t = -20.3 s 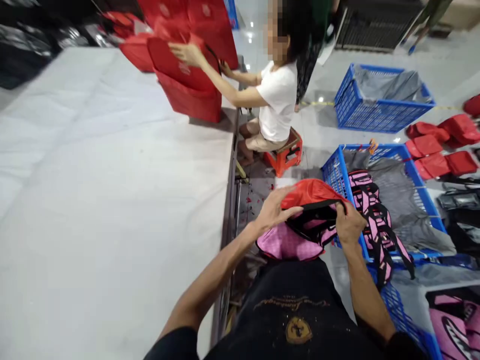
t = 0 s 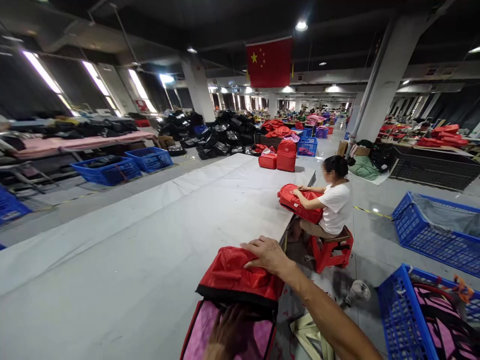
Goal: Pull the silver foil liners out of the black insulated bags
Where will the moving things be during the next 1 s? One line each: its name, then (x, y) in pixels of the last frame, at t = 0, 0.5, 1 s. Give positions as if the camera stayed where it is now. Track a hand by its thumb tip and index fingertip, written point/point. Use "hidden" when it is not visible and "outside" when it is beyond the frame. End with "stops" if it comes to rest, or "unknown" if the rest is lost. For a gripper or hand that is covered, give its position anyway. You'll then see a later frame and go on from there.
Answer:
red backpack with pink lining: (239, 298) (269, 304) (347, 334)
right hand: (242, 270)/(241, 250) (300, 308)/(289, 286) outside/(399, 336)

